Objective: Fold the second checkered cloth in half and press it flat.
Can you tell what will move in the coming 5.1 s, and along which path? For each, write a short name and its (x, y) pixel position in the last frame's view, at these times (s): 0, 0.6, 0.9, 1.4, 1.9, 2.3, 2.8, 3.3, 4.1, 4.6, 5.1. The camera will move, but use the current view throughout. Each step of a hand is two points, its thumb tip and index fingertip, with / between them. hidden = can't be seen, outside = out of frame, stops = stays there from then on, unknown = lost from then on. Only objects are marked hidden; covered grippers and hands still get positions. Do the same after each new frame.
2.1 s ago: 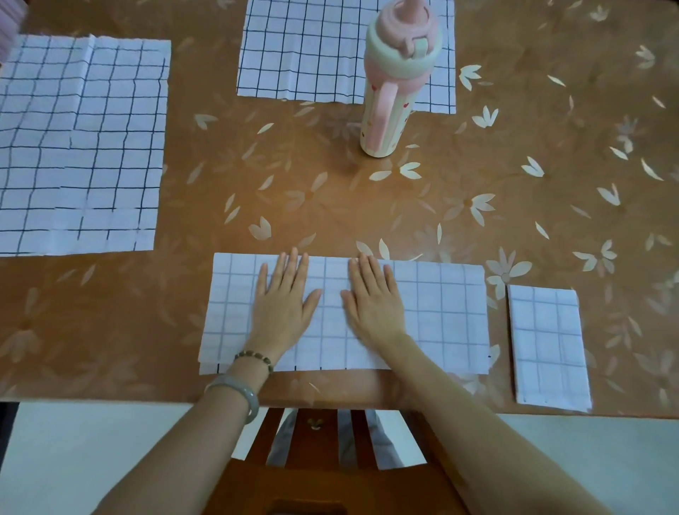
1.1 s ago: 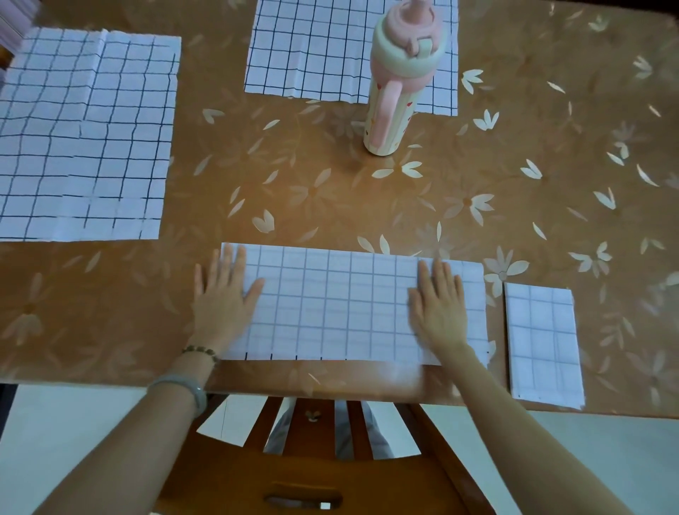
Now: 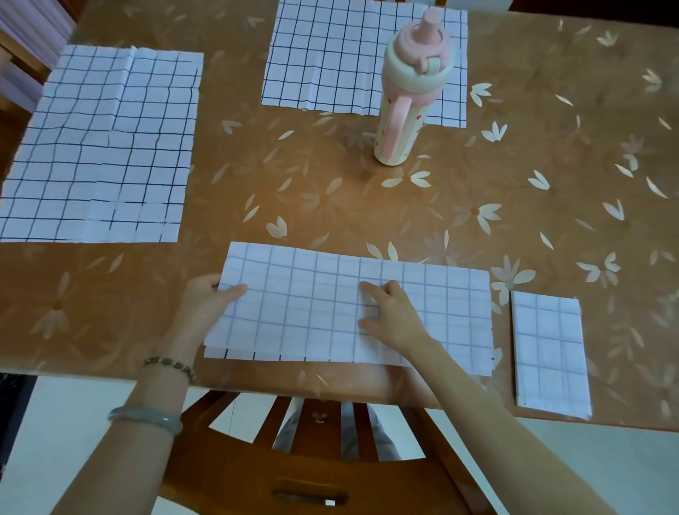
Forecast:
white checkered cloth: (352, 308) (311, 303) (338, 308) (380, 306) (387, 314) (386, 316) (384, 314) (384, 314) (384, 314) (372, 313) (323, 310)
left hand: (246, 285)/(247, 285) (217, 265)/(226, 253) (332, 278)/(339, 266) (431, 309)/(430, 299) (350, 290)/(332, 258) (355, 301)/(334, 267) (349, 300)/(330, 266) (372, 315)/(364, 283) (343, 304)/(317, 266) (328, 299)/(321, 290) (279, 301)/(271, 290)
right hand: (363, 319)/(362, 284) (312, 319)/(319, 276) (333, 306)/(339, 271) (444, 284)/(426, 296) (436, 314)/(449, 322) (438, 316)/(454, 290) (393, 294)/(399, 269) (375, 317)/(379, 290) (399, 321)/(399, 295) (373, 326)/(378, 295) (324, 324)/(327, 291)

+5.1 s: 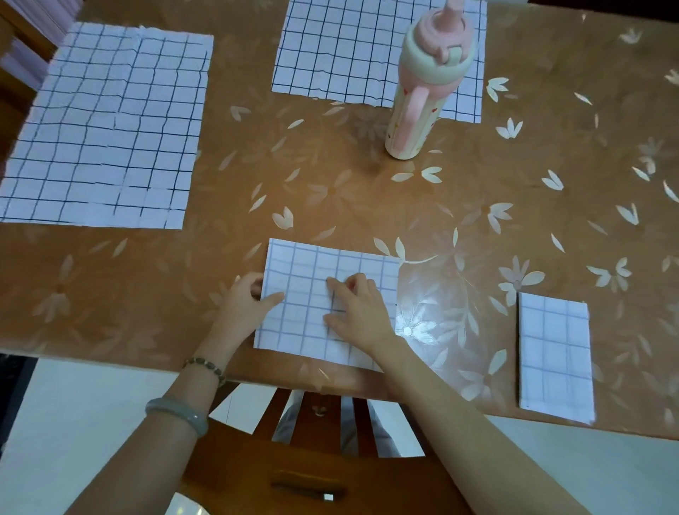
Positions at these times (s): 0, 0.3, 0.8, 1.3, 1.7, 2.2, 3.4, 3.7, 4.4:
white checkered cloth: (328, 304) (327, 301) (360, 305) (362, 306) (366, 312) (362, 313) (364, 311) (366, 310) (384, 302)
left hand: (284, 293)/(276, 281) (281, 320)/(281, 276) (359, 321)/(356, 260) (407, 334)/(390, 287) (344, 289)/(337, 256) (361, 297)/(344, 259) (350, 298)/(329, 259) (356, 295)/(334, 262) (379, 244)/(380, 235)
right hand: (328, 318)/(332, 284) (324, 330)/(331, 272) (354, 298)/(356, 270) (394, 298)/(391, 290) (399, 295)/(399, 273) (367, 293)/(381, 267) (383, 329)/(387, 311) (382, 333)/(385, 313) (386, 341)/(388, 317)

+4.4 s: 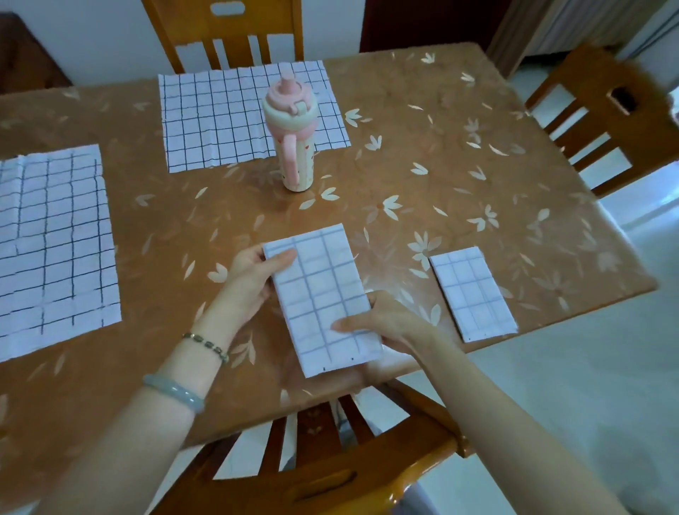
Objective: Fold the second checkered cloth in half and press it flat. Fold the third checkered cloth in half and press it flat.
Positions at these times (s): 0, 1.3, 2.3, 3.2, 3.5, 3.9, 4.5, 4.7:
white checkered cloth: (321, 299) (563, 278) (524, 278) stops
left hand: (299, 256)/(297, 250) (534, 235)/(537, 231) (511, 241)/(497, 222) (574, 286)/(553, 236) (557, 347)/(469, 296) outside unknown
right hand: (335, 329)/(332, 312) (610, 311)/(606, 307) (564, 287)/(571, 289) (604, 302)/(594, 279) (575, 361)/(562, 287) outside outside outside

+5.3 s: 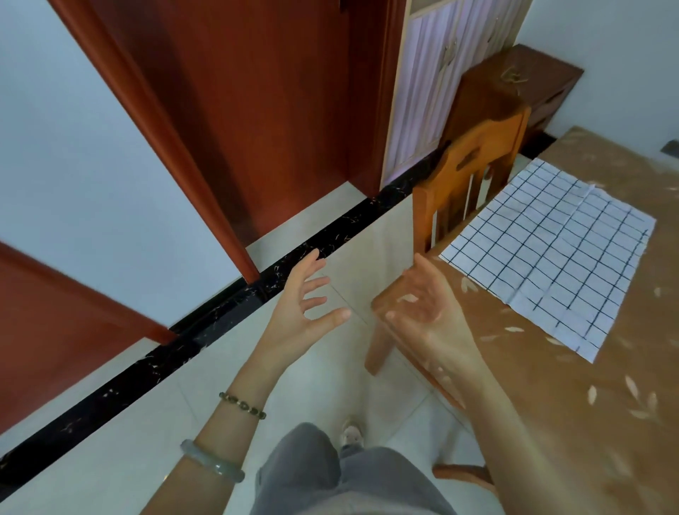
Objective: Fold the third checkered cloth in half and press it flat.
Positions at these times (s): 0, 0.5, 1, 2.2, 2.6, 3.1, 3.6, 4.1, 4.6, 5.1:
white checkered cloth: (554, 253) (554, 253) (554, 253) (554, 253) (554, 253) (554, 253) (534, 257) (583, 255) (564, 240) (550, 247)
left hand: (351, 310)/(319, 249) (332, 172)/(326, 135) (368, 100)/(381, 73) (597, 79)/(644, 81) (619, 114)/(672, 126) (646, 197)/(663, 207) (640, 227)/(662, 234) outside (598, 172)/(604, 165) (572, 181)/(583, 184)
right hand: (381, 313)/(407, 255) (359, 188)/(389, 150) (389, 117)/(432, 99) (573, 127)/(631, 129) (589, 151)/(647, 158) (595, 278)/(627, 301) (584, 340)/(602, 358) (642, 346)/(641, 349) (515, 280)/(523, 270) (478, 276)/(494, 279)

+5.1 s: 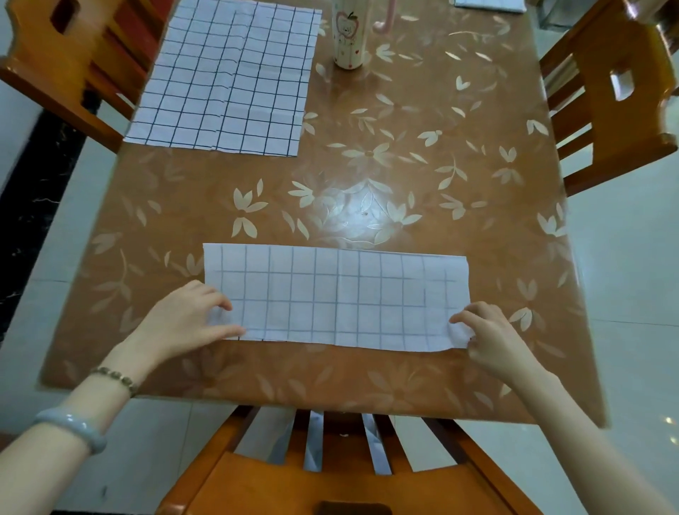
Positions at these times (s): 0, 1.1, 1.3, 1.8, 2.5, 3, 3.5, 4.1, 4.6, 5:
white checkered cloth: (337, 297) (336, 296) (336, 296) (336, 296) (336, 294) (310, 289) (368, 288) (376, 301) stops
left hand: (241, 328)/(226, 312) (245, 267)/(220, 241) (237, 268)/(198, 253) (265, 279)/(236, 256) (224, 283)/(209, 273) (224, 260)/(215, 233) (410, 283)/(402, 252) (347, 286)/(332, 252) (351, 288)/(332, 257) (337, 290)/(328, 256)
right hand: (479, 345)/(458, 328) (443, 275)/(458, 251) (415, 268)/(426, 247) (337, 289)/(343, 270) (340, 307)/(342, 265) (310, 306)/(312, 266) (432, 261)/(417, 267) (436, 281)/(433, 267) (392, 278)/(387, 257) (399, 283)/(405, 262)

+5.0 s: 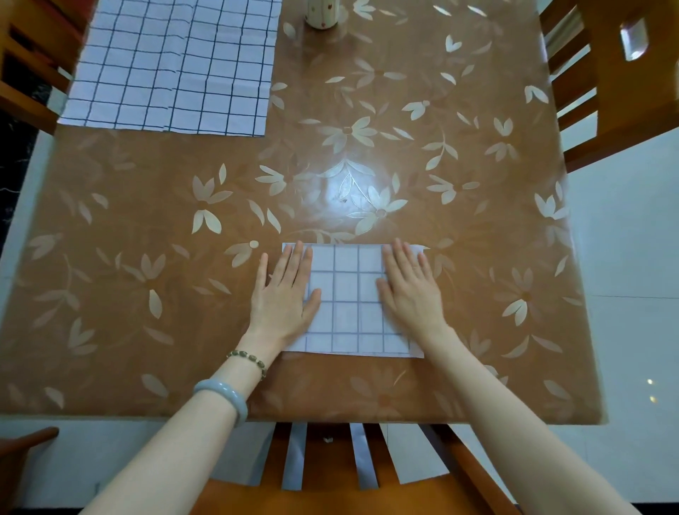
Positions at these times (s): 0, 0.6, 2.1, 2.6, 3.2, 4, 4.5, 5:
white checkered cloth: (352, 299) (352, 299) (312, 304) (342, 301) (347, 303) stops
left hand: (315, 289)/(304, 250) (314, 293)/(303, 258) (274, 308)/(268, 250) (367, 316)/(366, 254) (328, 293)/(320, 260) (329, 300)/(316, 264) (328, 306)/(314, 270) (335, 301)/(291, 248)
right hand: (383, 277)/(390, 253) (343, 285)/(350, 260) (306, 316)/(306, 271) (389, 286)/(379, 274) (383, 273)/(375, 252) (342, 289)/(351, 257) (357, 288)/(369, 259) (362, 281)/(357, 247)

